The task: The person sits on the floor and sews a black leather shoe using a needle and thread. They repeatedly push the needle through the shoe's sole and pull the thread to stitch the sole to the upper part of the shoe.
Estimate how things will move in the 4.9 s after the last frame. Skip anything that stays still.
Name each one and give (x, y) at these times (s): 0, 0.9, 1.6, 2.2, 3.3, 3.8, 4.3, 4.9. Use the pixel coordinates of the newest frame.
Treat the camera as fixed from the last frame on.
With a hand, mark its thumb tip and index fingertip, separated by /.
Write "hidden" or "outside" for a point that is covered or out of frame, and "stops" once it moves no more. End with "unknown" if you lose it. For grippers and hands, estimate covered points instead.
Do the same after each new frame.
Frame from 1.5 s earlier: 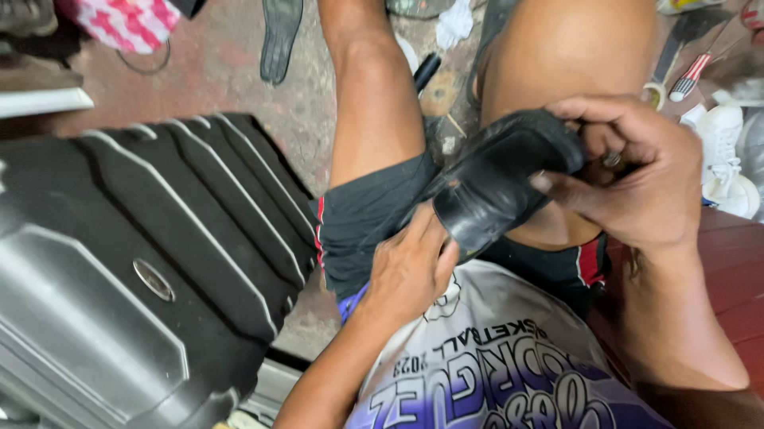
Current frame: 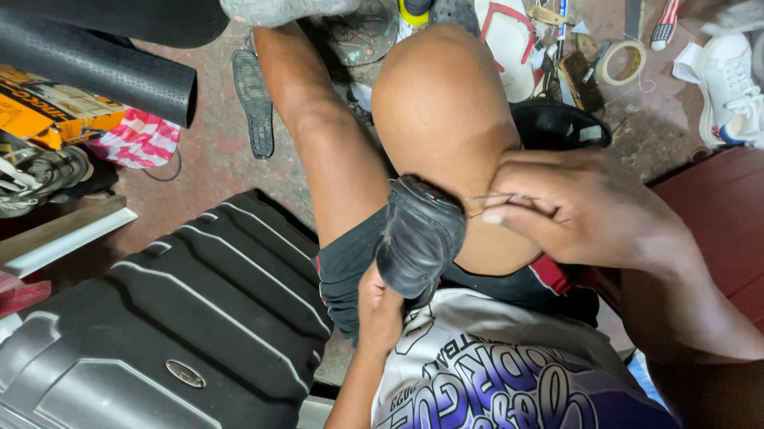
black leather shoe: (420, 241) (414, 248) (392, 254) (388, 256) (413, 221) (415, 207) (396, 243) (496, 198)
brass-handled sewing needle: (501, 197) (511, 145) (440, 216) (389, 267) (462, 222) (465, 198) (478, 213) (592, 171)
black thread: (475, 216) (480, 191) (480, 172) (480, 158) stops
left hand: (406, 273)/(413, 254) (343, 296)/(349, 290) (417, 283)/(356, 176) (399, 303)/(360, 186) (437, 238)/(402, 172) (441, 217)/(402, 162) (380, 247)/(340, 169) (384, 263)/(372, 223)
right hand: (490, 219)/(493, 205) (493, 166)/(500, 187) (523, 211)/(501, 189) (440, 276)/(400, 260) (531, 248)/(487, 224) (518, 237)/(499, 219) (517, 231)/(497, 217) (610, 175)/(596, 169)

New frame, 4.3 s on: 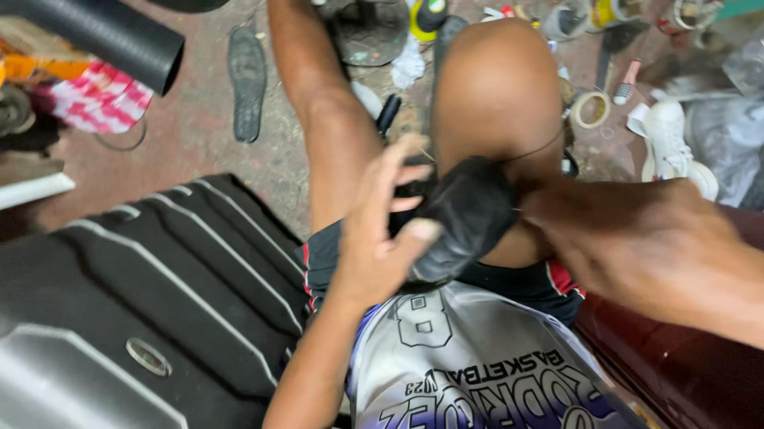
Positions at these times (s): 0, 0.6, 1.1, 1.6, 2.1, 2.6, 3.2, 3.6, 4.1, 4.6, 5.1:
black leather shoe: (460, 220) (509, 207) (506, 215) (485, 225) (470, 226) (463, 226) (458, 226) (456, 225) (457, 222) (462, 226) (465, 221)
brass-handled sewing needle: (521, 210) (605, 193) (615, 206) (575, 213) (558, 217) (544, 213) hidden hidden hidden hidden hidden
black thread: (535, 150) (535, 150) (394, 272) (535, 147) (548, 152) (546, 156) (533, 149) (537, 150) (531, 148) stops
left hand: (439, 224)/(407, 137) (405, 252)/(399, 208) (379, 282)/(383, 277) (461, 257)/(477, 246) (451, 266)/(472, 243) (452, 266)/(469, 241) (450, 264)/(461, 233) (445, 263)/(457, 235) (451, 260)/(460, 230) (450, 260)/(461, 239) (451, 258)/(465, 241)
right hand: (559, 231)/(540, 216) (622, 198)/(609, 192) (637, 204)/(619, 198) (618, 226)/(590, 212) (580, 232)/(575, 220) (568, 224)/(552, 213) (569, 217)/(572, 219) (596, 244)/(556, 216) (574, 230)/(570, 218) (588, 247)/(580, 233) (563, 233)/(574, 231)

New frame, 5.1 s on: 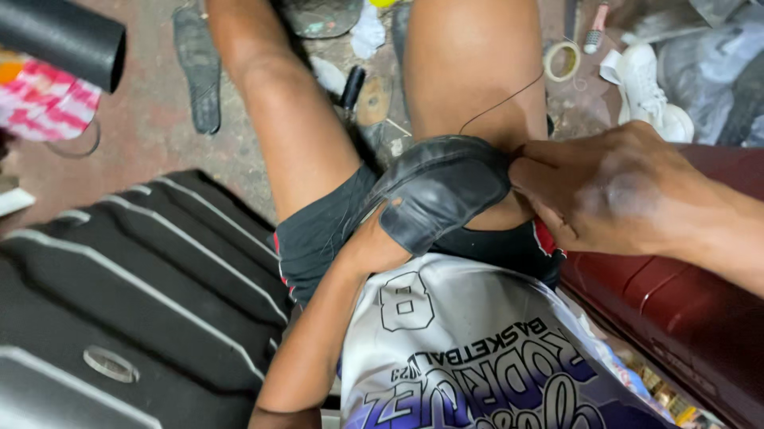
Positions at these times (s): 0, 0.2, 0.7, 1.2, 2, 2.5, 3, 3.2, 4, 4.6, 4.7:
black leather shoe: (439, 191) (438, 189) (440, 183) (434, 188) (474, 154) (485, 137) (451, 127) (446, 123) (438, 154) stops
brass-handled sewing needle: hidden hidden (519, 166) (542, 148) (528, 120) (519, 103) (561, 127) (580, 138) (564, 121) (550, 106) (550, 110)
black thread: (501, 102) (502, 106) (503, 94) (510, 85) (543, 145) (490, 97) (501, 123) (509, 151) (508, 164) (517, 143) (523, 134)
left hand: (430, 230)/(442, 211) (429, 227)/(443, 209) (418, 219)/(430, 203) (416, 222)/(427, 208) (554, 185)/(559, 153) (449, 189)/(439, 130) (431, 185)/(434, 144) (466, 180)/(457, 123) (510, 208)/(493, 111) (402, 192)/(388, 117) (343, 194)/(327, 124)
right hand: (535, 191)/(545, 189) (524, 185)/(547, 187) (557, 175)/(545, 168) (529, 162)/(588, 129) (557, 162)/(613, 131) (517, 111)/(520, 100) (534, 159)/(531, 105) (529, 163)/(533, 148) (544, 156)/(523, 110) (548, 152)/(532, 87) (559, 143)/(542, 65)

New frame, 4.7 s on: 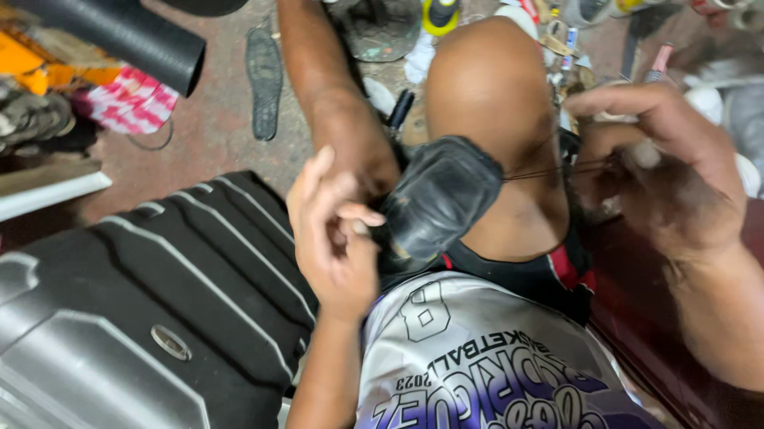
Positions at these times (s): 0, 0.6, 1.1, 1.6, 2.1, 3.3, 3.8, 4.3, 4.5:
black leather shoe: (436, 200) (413, 215) (425, 211) (434, 209) (439, 215) (451, 211) (440, 215) (438, 221) (434, 225)
brass-handled sewing needle: (561, 154) (565, 180) (573, 174) (558, 192) (559, 175) (539, 202) (518, 191) (576, 149) (555, 147)
black thread: (534, 174) (366, 234) (562, 173) hidden hidden (363, 193) (501, 222) (541, 128) (539, 124)
left hand: (367, 215)/(357, 155) (346, 221)/(347, 221) (380, 231)/(370, 226) (364, 257)/(346, 282) (313, 266)/(320, 270) (420, 232)/(430, 222) (413, 230)/(422, 219) (420, 245)/(428, 232) (415, 250)/(425, 240)
right hand: (568, 184)/(554, 114) (510, 193)/(511, 140) (518, 188)/(519, 135) (488, 217)/(497, 149) (507, 203)/(519, 141) (491, 233)/(502, 155) (496, 241)/(495, 161) (564, 160)/(553, 181) (522, 159)/(524, 185)

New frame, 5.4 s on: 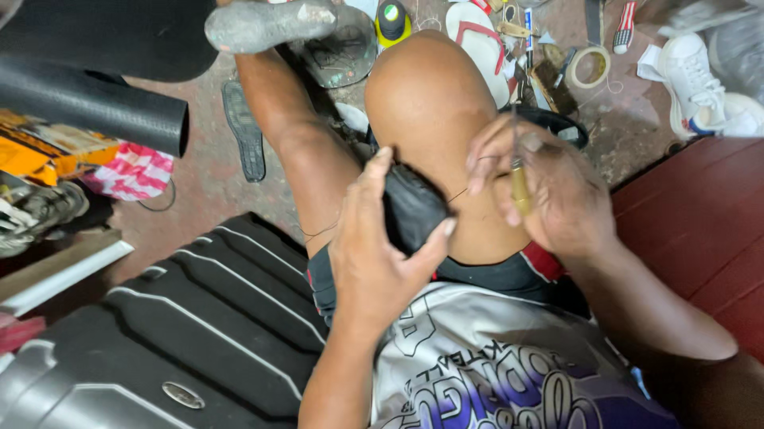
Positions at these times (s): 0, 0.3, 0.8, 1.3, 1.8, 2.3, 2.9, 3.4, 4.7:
black leather shoe: (412, 212) (379, 238) (383, 240) (386, 231) (408, 211) (414, 195) (438, 219) (464, 201) (439, 219)
brass-handled sewing needle: (518, 167) (470, 201) (398, 252) (415, 241) (452, 209) (458, 193) (519, 180) (571, 170) (509, 195)
black thread: (457, 194) (468, 180) (484, 158) (484, 158) (484, 158) (484, 158) (391, 183) (337, 197) (333, 201)
left hand: (448, 224)/(381, 150) (400, 270)/(352, 169) (394, 278)/(359, 174) (418, 264)/(367, 175) (433, 225)/(400, 164) (441, 204)/(406, 150) (354, 240)/(332, 173) (344, 265)/(348, 263) (427, 248)/(437, 233)
right hand: (538, 141)/(496, 166) (512, 175)/(491, 165) (439, 261)/(402, 241) (470, 264)/(432, 237) (514, 235)/(475, 209) (507, 210)/(481, 194) (535, 205)/(515, 185) (581, 181)/(556, 171) (560, 204)/(512, 181)

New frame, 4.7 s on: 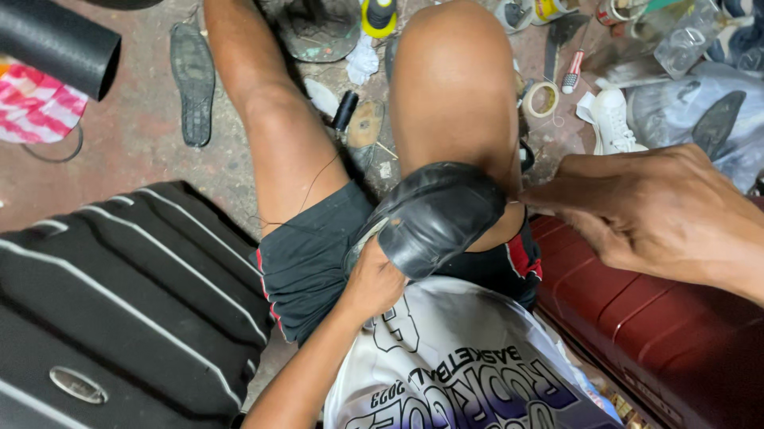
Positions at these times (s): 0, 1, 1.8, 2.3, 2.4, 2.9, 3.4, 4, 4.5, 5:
black leather shoe: (432, 220) (428, 223) (431, 219) (430, 218) (434, 219) (429, 221) (409, 204) stops
black thread: (310, 188) (310, 183) (311, 182) (310, 183) (309, 181) (504, 177) (500, 203) (511, 171) (551, 207) (546, 208)
left hand: (415, 249)/(428, 235) (420, 264)/(430, 233) (424, 264)/(434, 226) (419, 264)/(428, 232) (418, 267)/(423, 234) (412, 267)/(418, 237) (371, 266)/(383, 246) (519, 226)/(527, 207) (522, 235)/(543, 167) (550, 265)/(537, 153)
right hand: (570, 216)/(525, 188) (543, 222)/(520, 210) (537, 224)/(531, 214) (541, 226)/(514, 198) (555, 225)/(530, 201) (527, 201)/(575, 181) (588, 205)/(610, 165) (553, 268)/(534, 203) (592, 236)/(593, 224) (610, 166)/(597, 139)

